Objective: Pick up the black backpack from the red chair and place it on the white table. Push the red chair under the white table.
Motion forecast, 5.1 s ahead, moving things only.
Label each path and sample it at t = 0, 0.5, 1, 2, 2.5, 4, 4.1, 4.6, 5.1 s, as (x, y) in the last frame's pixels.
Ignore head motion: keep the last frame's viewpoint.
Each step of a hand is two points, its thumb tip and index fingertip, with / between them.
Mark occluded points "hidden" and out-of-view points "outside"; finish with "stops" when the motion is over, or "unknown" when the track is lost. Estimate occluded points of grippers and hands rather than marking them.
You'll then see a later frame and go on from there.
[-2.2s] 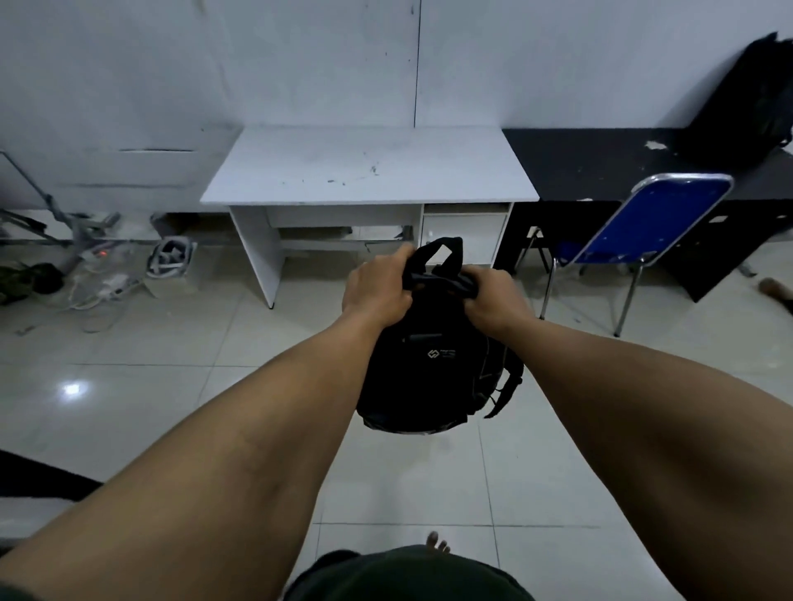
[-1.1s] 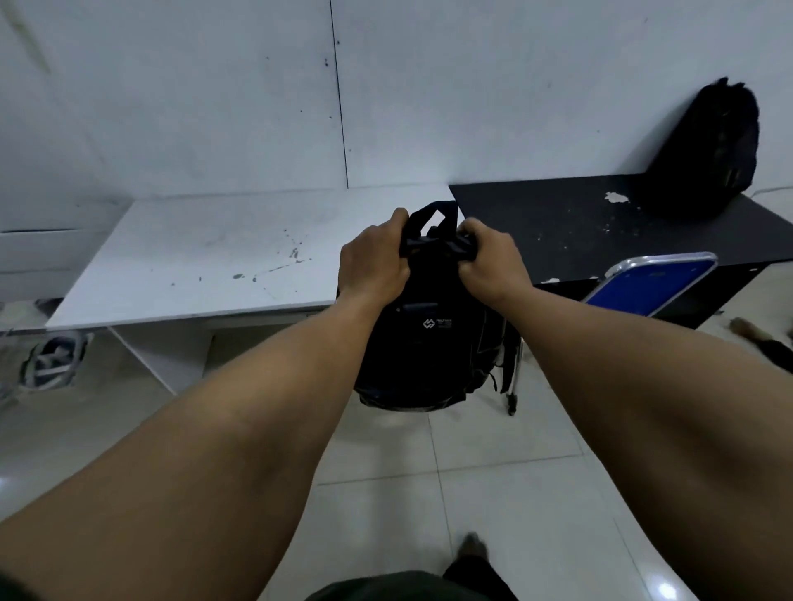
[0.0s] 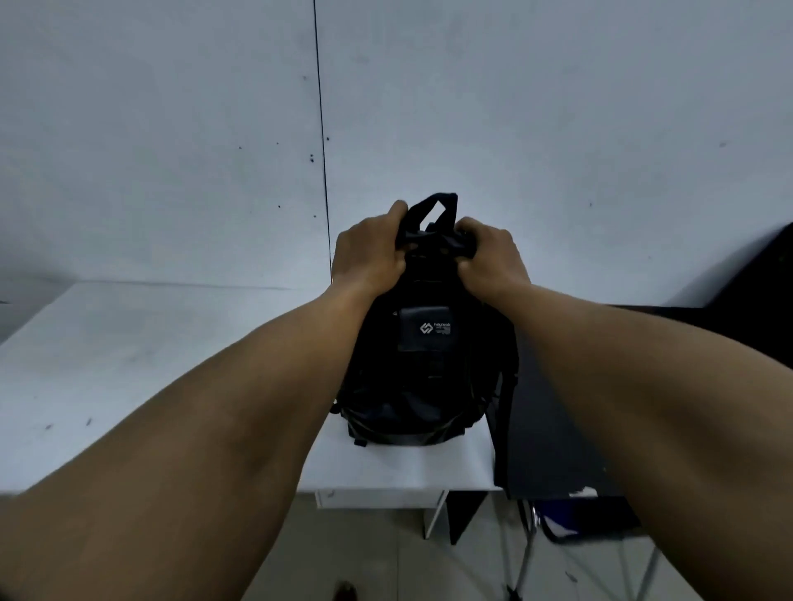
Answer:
black backpack with white logo: (419, 341) (420, 306) (420, 297) (414, 298) (413, 290) (410, 269) (410, 269) (410, 269) hidden
left hand: (393, 251)/(396, 228) (400, 209)/(399, 192) (416, 185)/(407, 174) (411, 187)/(399, 173) (406, 200)/(400, 189) outside outside outside outside
right hand: (467, 261)/(455, 245) (449, 218)/(442, 213) (444, 193)/(444, 192) (433, 193)/(442, 183) (422, 197)/(428, 191) (419, 584)/(431, 579) outside outside outside

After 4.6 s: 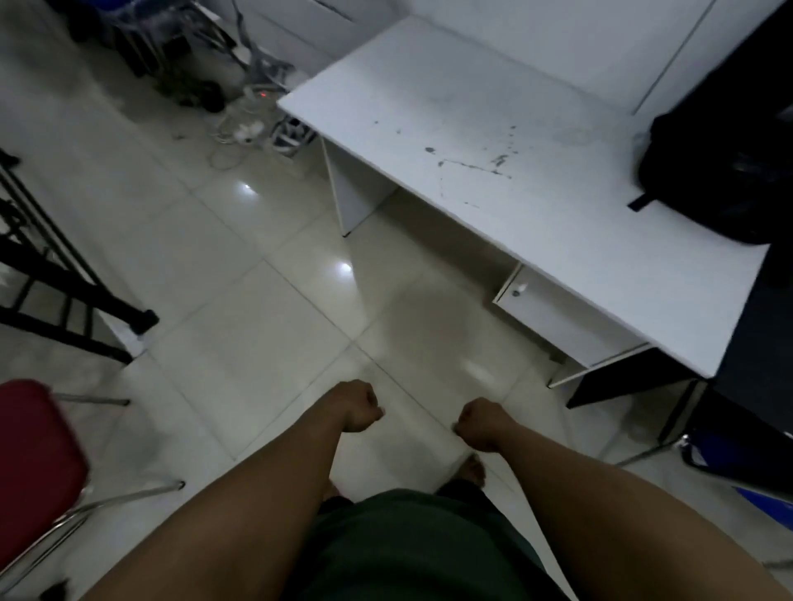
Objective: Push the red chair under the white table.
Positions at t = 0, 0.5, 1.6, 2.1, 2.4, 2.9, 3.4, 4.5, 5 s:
left hand: (386, 407)/(372, 402) (232, 431)/(225, 430) (47, 437)/(53, 438) (17, 485)/(26, 486) outside outside outside outside outside
right hand: (452, 422)/(464, 419) (292, 426)/(310, 422) (141, 435)/(162, 437) (93, 502)/(119, 506) outside outside outside outside outside

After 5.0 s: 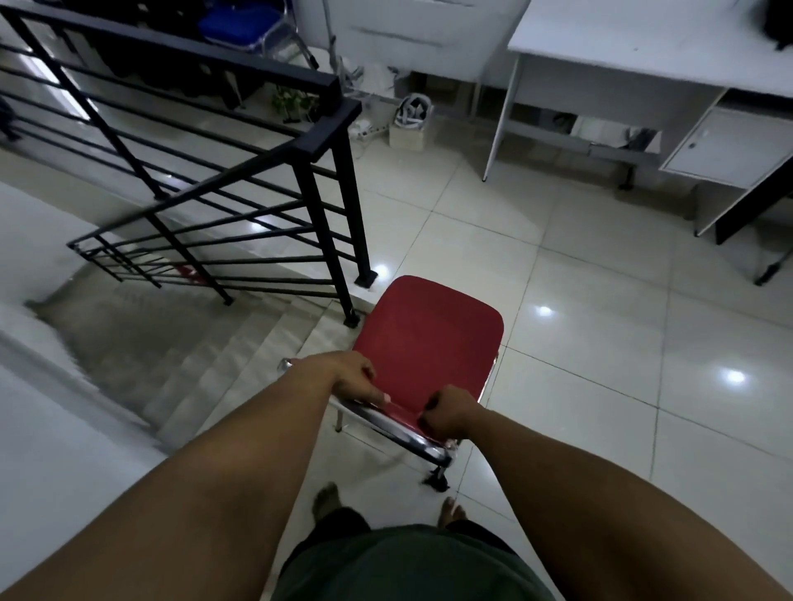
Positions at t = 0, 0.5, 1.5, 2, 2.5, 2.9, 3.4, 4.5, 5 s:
red chair with chrome frame: (415, 359) (414, 360) (427, 348) (436, 341) (454, 328) (476, 306) (492, 283) (519, 241) (536, 221)
left hand: (393, 403)/(374, 385) (327, 403)/(351, 382) (341, 365)/(371, 358) (360, 356)/(388, 346) (398, 339)/(423, 329) (433, 309)/(460, 300) (456, 272)/(479, 265) (490, 202)/(510, 202) (519, 180)/(536, 178)
right hand: (425, 417)/(430, 422) (401, 395)/(408, 417) (413, 408)/(409, 382) (433, 392)/(427, 365) (475, 372)/(465, 349) (511, 338)/(502, 319) (530, 295)/(519, 281) (555, 231)/(545, 218) (583, 204)/(570, 192)

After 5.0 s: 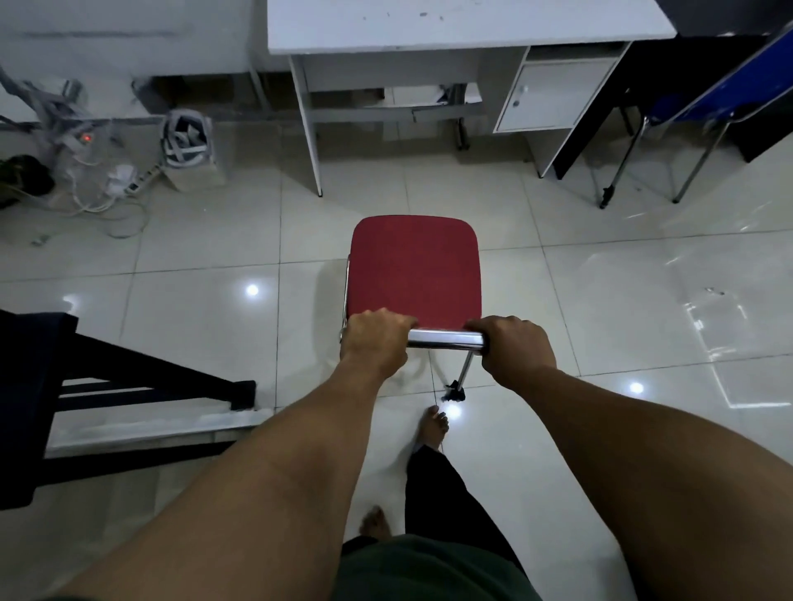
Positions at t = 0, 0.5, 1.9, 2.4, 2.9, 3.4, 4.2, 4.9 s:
red chair with chrome frame: (414, 288) (438, 217) (432, 67) (438, 43) (441, 31) (437, 23) (439, 27) (445, 6)
left hand: (393, 343)/(413, 326) (416, 268)/(432, 247) (422, 105)/(432, 95) (423, 78)/(431, 64) (425, 49)/(427, 39) (409, 27)/(418, 24) (414, 28)/(423, 23) outside
right hand: (490, 347)/(464, 327) (499, 268)/(477, 251) (487, 99)/(470, 84) (483, 68)/(466, 56) (477, 40)/(460, 33) (470, 20)/(451, 17) (469, 23)/(455, 26) outside

